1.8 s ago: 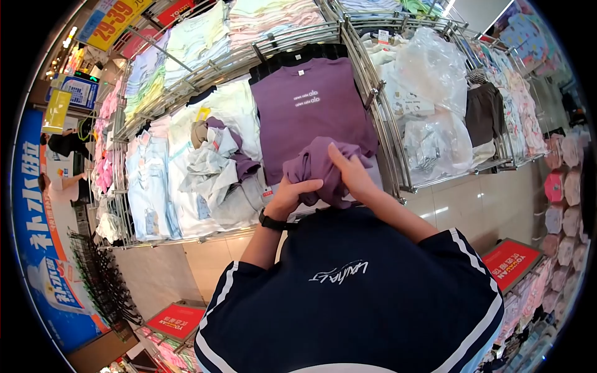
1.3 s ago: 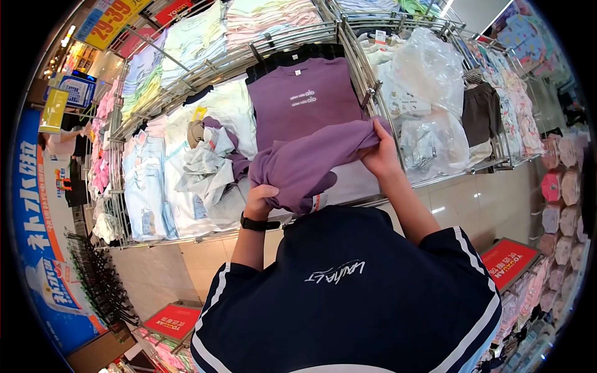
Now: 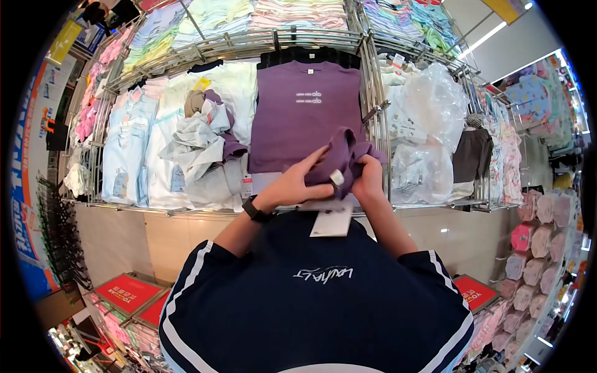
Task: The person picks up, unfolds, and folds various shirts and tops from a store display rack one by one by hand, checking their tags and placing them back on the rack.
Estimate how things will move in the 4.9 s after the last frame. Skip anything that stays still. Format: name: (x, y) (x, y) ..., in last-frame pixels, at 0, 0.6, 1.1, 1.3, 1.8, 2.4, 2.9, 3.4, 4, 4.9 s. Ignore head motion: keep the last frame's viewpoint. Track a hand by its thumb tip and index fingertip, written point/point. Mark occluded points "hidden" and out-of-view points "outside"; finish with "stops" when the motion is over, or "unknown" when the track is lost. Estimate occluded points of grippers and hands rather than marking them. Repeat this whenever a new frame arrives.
purple T-shirt with hang tag: (341, 163) (326, 167) (324, 169) (323, 166) (322, 159) (315, 167) (309, 169) (309, 169) (316, 164) (325, 165)
left hand: (327, 188)/(324, 146) (308, 156)/(317, 148) (304, 140)/(306, 134) (302, 136)/(303, 132) (310, 133)/(312, 127) (304, 135)/(306, 132) (293, 134)/(296, 131) (293, 131)/(292, 128) (287, 133)/(287, 130) (334, 174)/(328, 138)
right hand: (356, 157)/(351, 150) (361, 180)/(365, 168) (344, 150)/(348, 145) (352, 143)/(357, 137) (300, 186)/(299, 188) (342, 138)/(337, 134) (328, 156)/(329, 147) (336, 161)/(337, 152) (369, 138)/(371, 138) (328, 170)/(320, 167)

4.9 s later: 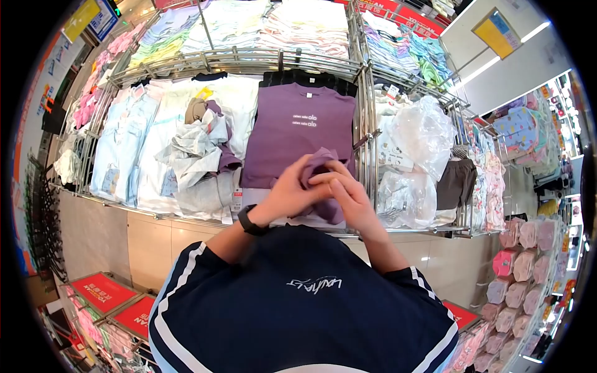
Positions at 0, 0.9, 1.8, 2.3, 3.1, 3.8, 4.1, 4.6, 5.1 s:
purple T-shirt with hang tag: (323, 182) (312, 170) (324, 169) (326, 189) (334, 171) (304, 141) (325, 191) (327, 196) (291, 208)
left hand: (330, 191)/(327, 158) (266, 132)/(275, 121) (306, 151)/(315, 134) (308, 179)/(322, 171) (320, 163)/(330, 148) (258, 75)/(263, 65) (305, 154)/(324, 162) (321, 219)/(326, 201) (289, 218)/(276, 184)
right hand: (326, 187)/(319, 184) (372, 159)/(374, 154) (356, 170)/(363, 165) (354, 200)/(356, 189) (376, 171)/(393, 134) (328, 199)/(320, 189) (342, 183)/(329, 176) (351, 181)/(363, 154) (288, 211)/(284, 199)

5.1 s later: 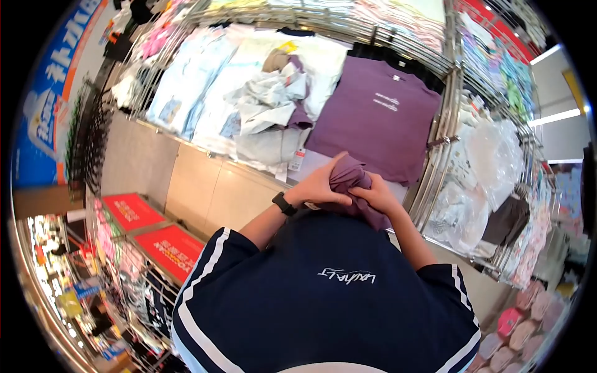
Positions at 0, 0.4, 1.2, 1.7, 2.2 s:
purple T-shirt with hang tag: (354, 186) (277, 158) (276, 148) stops
clear plastic bag: (491, 159) (491, 159) (491, 159) (491, 159) (506, 150)
left hand: (349, 196)/(346, 157) (267, 152)/(265, 144) (308, 154)/(297, 130) (343, 200)/(345, 193) (375, 199)/(375, 169)
right hand: (350, 188)/(349, 174) (319, 161)/(323, 149) (450, 205)/(456, 202) (496, 202)/(493, 205) (485, 169)/(485, 167)

